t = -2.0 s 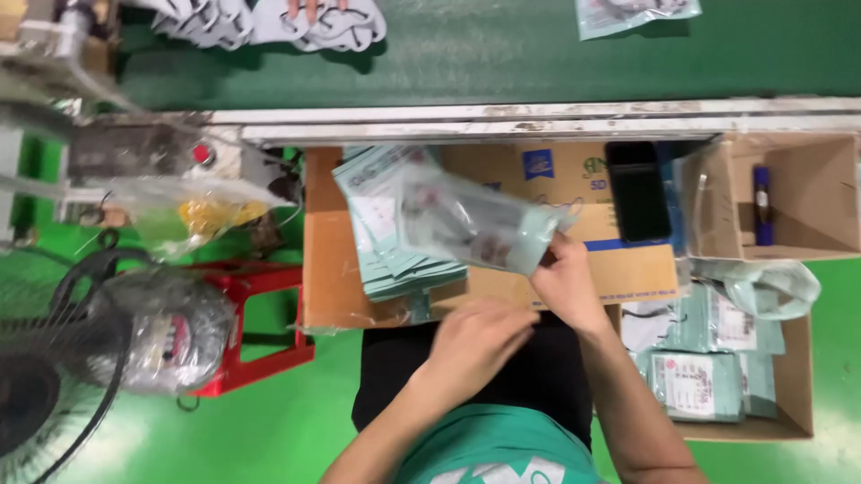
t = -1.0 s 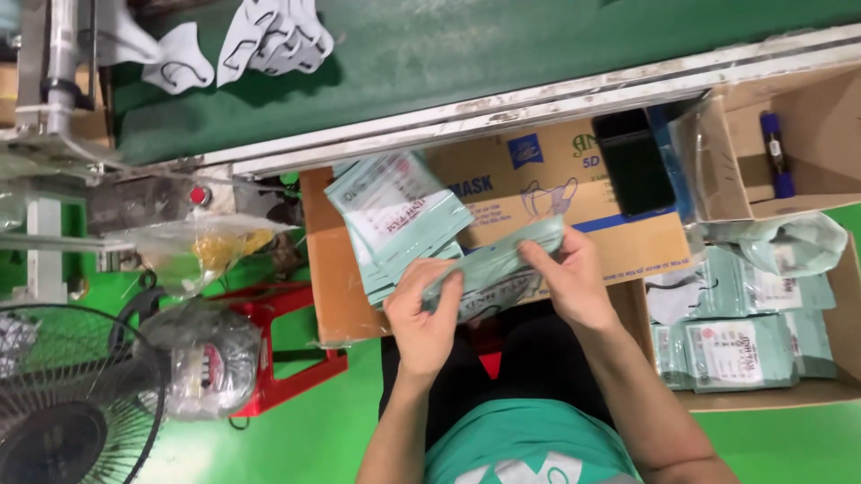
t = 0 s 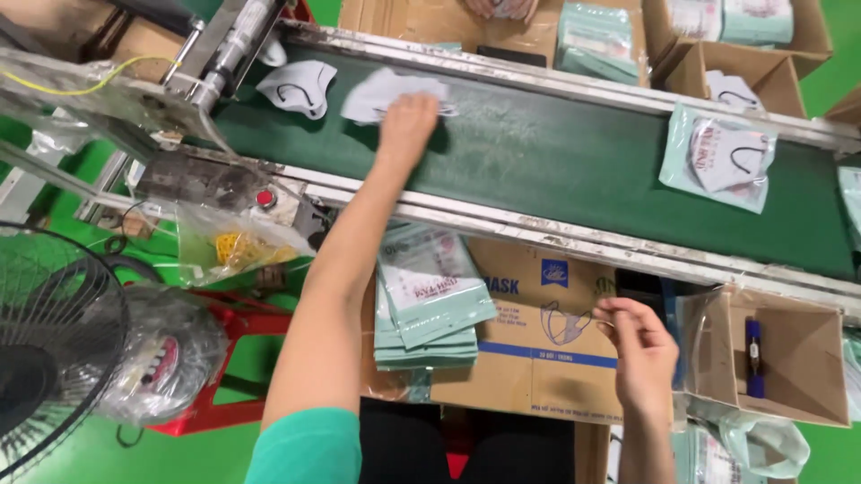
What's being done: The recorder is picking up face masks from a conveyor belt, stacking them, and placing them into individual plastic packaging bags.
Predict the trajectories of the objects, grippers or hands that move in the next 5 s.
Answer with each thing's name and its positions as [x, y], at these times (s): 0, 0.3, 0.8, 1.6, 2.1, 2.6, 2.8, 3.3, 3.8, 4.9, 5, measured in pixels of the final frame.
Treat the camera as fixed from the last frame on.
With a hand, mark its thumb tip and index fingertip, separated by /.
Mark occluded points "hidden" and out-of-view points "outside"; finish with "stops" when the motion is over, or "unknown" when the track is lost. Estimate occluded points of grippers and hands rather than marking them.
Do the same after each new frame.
stack of grey face masks: [390, 97] [598, 320] [566, 352] [504, 306] [476, 336] [472, 327] [481, 319] [467, 294] [502, 370] [539, 355] [710, 289]
mint-green plastic mask bag: [433, 282] [433, 282] [433, 282] [419, 271] [426, 283] [443, 286] [455, 268] [470, 294] [518, 356] [552, 338] [695, 290]
left hand: [425, 113]/[426, 107] [574, 328]/[607, 309] [560, 383]/[544, 302] [438, 304]/[443, 299] [443, 306]/[446, 295] [435, 329]/[431, 308] [472, 331]/[471, 319] [514, 412]/[518, 399] [469, 340]/[471, 331] [477, 266]/[471, 248] [437, 202]/[414, 158]
right hand: [630, 310]/[618, 300] [579, 320]/[616, 274] [548, 371]/[612, 317] [530, 302]/[523, 289] [485, 322]/[493, 320] [500, 327]/[509, 308] [509, 315]/[538, 293] [520, 336]/[513, 328] [574, 352]/[594, 333] [571, 348]/[574, 337] [739, 329]/[731, 301]

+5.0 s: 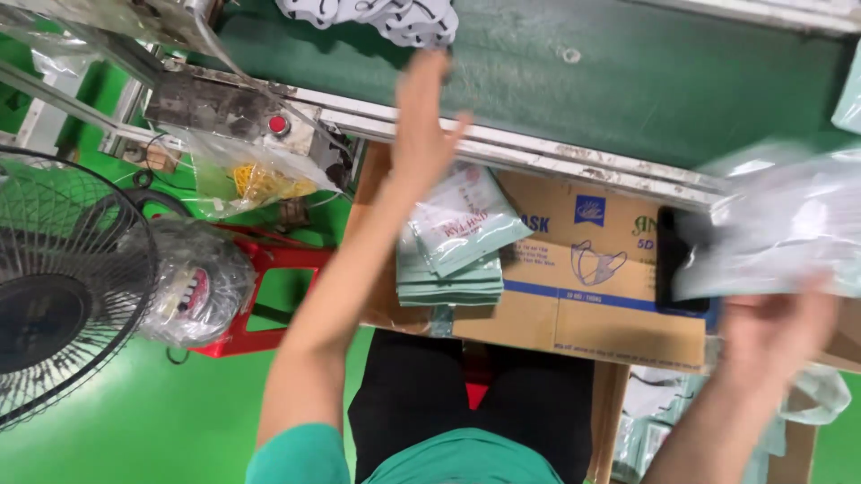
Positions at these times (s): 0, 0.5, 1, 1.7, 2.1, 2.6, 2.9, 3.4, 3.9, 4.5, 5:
stack of grey face masks: [377, 17] [486, 81] [594, 286] [665, 287] [649, 301] [504, 277] [503, 267] [499, 266] [499, 265] [540, 338] [536, 330]
mint-green plastic mask bag: [461, 218] [461, 218] [461, 218] [461, 218] [457, 210] [475, 213] [476, 219] [455, 200] [507, 268] [550, 327] [543, 318]
left hand: [467, 117]/[442, 59] [507, 106]/[510, 99] [570, 322]/[570, 233] [499, 249]/[503, 232] [461, 255]/[462, 253] [464, 255]/[472, 249] [497, 282]/[497, 275] [491, 263]/[476, 239] [540, 391]/[547, 370] [489, 283]/[491, 275] [523, 310]/[520, 298]
right hand: [815, 269]/[807, 237] [618, 238]/[654, 201] [564, 317]/[627, 248] [659, 287]/[652, 272] [635, 276]/[607, 266] [517, 261]/[515, 253] [519, 262]/[534, 243] [535, 274]/[525, 255] [545, 290]/[550, 269] [602, 283]/[607, 285] [554, 305]/[557, 305]

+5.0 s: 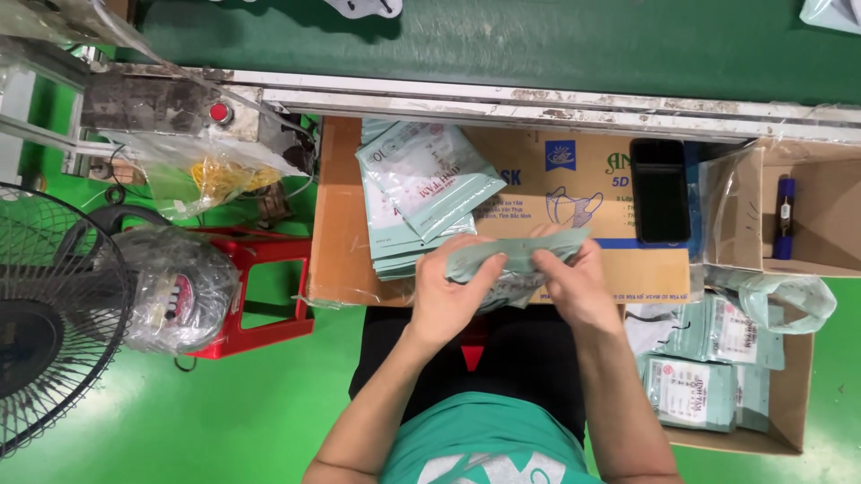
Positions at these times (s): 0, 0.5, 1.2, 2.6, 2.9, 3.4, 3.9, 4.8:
stack of grey face masks: [511, 280] [763, 146] hidden hidden hidden hidden hidden hidden
mint-green plastic mask bag: [515, 266] [759, 139] hidden hidden hidden hidden hidden hidden
stack of grey face masks: [363, 7] [363, 7] [592, 192] [577, 211] [499, 205] [475, 235] [476, 221] hidden
mint-green plastic mask bag: [433, 177] [433, 177] [433, 177] [413, 172] [421, 161] [432, 169] [458, 166] [472, 275]
left hand: [499, 262]/[495, 251] [422, 68]/outside [582, 221]/[607, 185] [439, 206]/[440, 202] [461, 190]/[464, 183] [444, 207]/[442, 199] [468, 229]/[463, 207] [495, 270]/[491, 242]
right hand: [535, 255]/[538, 255] [813, 171]/[793, 143] [571, 209]/[595, 167] [604, 214]/[593, 194] [526, 199]/[518, 186] [494, 222]/[501, 211] [502, 217]/[520, 185] [531, 270]/[535, 262]

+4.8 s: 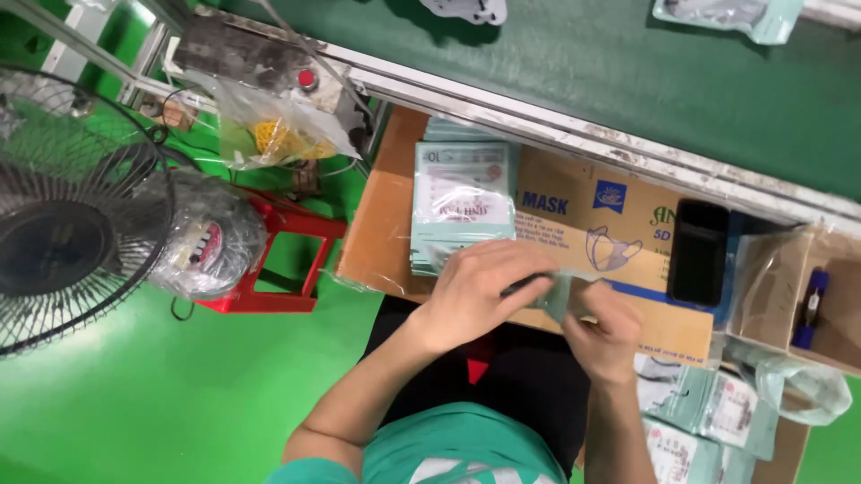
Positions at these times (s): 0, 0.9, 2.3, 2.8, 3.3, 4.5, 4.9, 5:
stack of grey face masks: [464, 9] [464, 9] outside [583, 136] [609, 269] [508, 261] [519, 252] [535, 249]
mint-green plastic mask bag: [464, 192] [464, 192] [464, 192] [464, 192] [464, 192] [462, 201] [501, 196] [543, 195]
left hand: [549, 290]/[554, 262] [510, 271]/[506, 262] [473, 34]/outside [577, 166]/[586, 162] [579, 317]/[583, 228] [474, 241]/[482, 236] [507, 272]/[513, 257] [494, 256]/[480, 226]
right hand: [564, 302]/[572, 294] [596, 262]/[594, 254] outside [637, 238]/[699, 194] [581, 296]/[647, 246] [526, 248]/[533, 231] [541, 256]/[556, 242] [565, 254]/[574, 238]

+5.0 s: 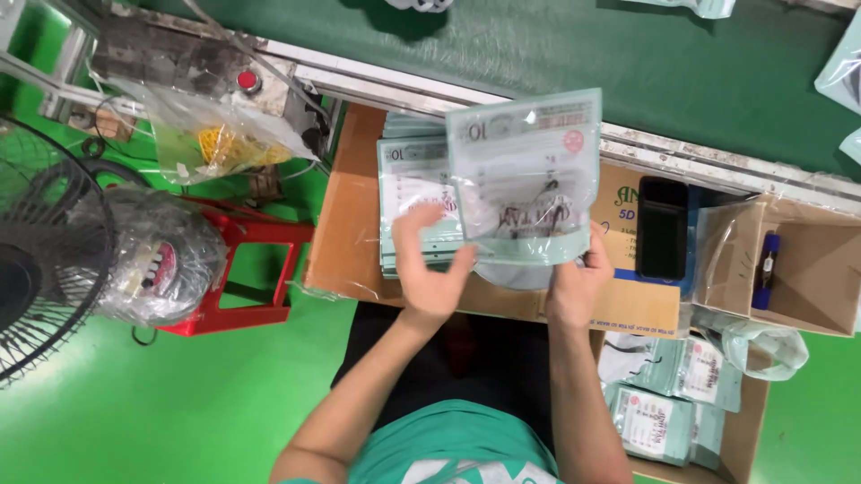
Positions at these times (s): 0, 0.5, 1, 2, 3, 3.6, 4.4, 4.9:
stack of grey face masks: [522, 235] [493, 219] [502, 244] [525, 306] [596, 275] hidden hidden hidden
mint-green plastic mask bag: [525, 177] [480, 185] [532, 260] [533, 289] [605, 262] hidden hidden hidden
left hand: [481, 247]/[465, 218] [490, 240]/[484, 224] [520, 274]/[528, 240] [508, 277]/[508, 265] [458, 243]/[467, 225] [400, 186]/[374, 157] [417, 196]/[388, 161] [428, 69]/outside
right hand: [551, 236]/[558, 219] [523, 256]/[519, 248] [546, 280]/[556, 263] [571, 264]/[570, 255] [670, 264]/[662, 258] [510, 208]/[518, 183] [474, 199]/[486, 168] [505, 193]/[495, 171]

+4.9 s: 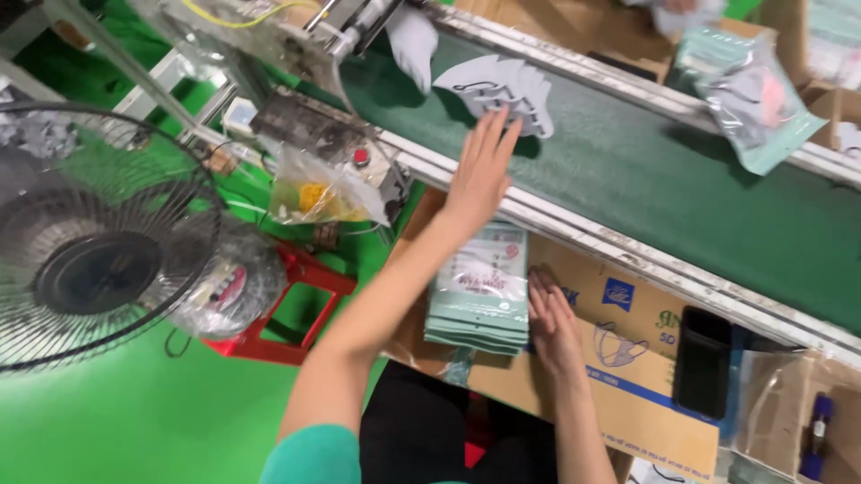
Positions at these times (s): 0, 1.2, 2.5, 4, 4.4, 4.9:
stack of grey face masks: [498, 91] [637, 373] [600, 340] stops
single grey face mask: hidden hidden [663, 412] [601, 394] [565, 378] [562, 374]
left hand: [506, 178]/[517, 120] [595, 401]/[609, 321] [616, 406]/[617, 395] [578, 412]/[592, 414] [576, 415]/[580, 405] [567, 414]/[570, 404]
right hand: [551, 294]/[542, 272] [610, 391]/[665, 359] [703, 409]/[723, 396] [631, 409]/[639, 395] [591, 412]/[593, 408] [587, 419]/[588, 414]

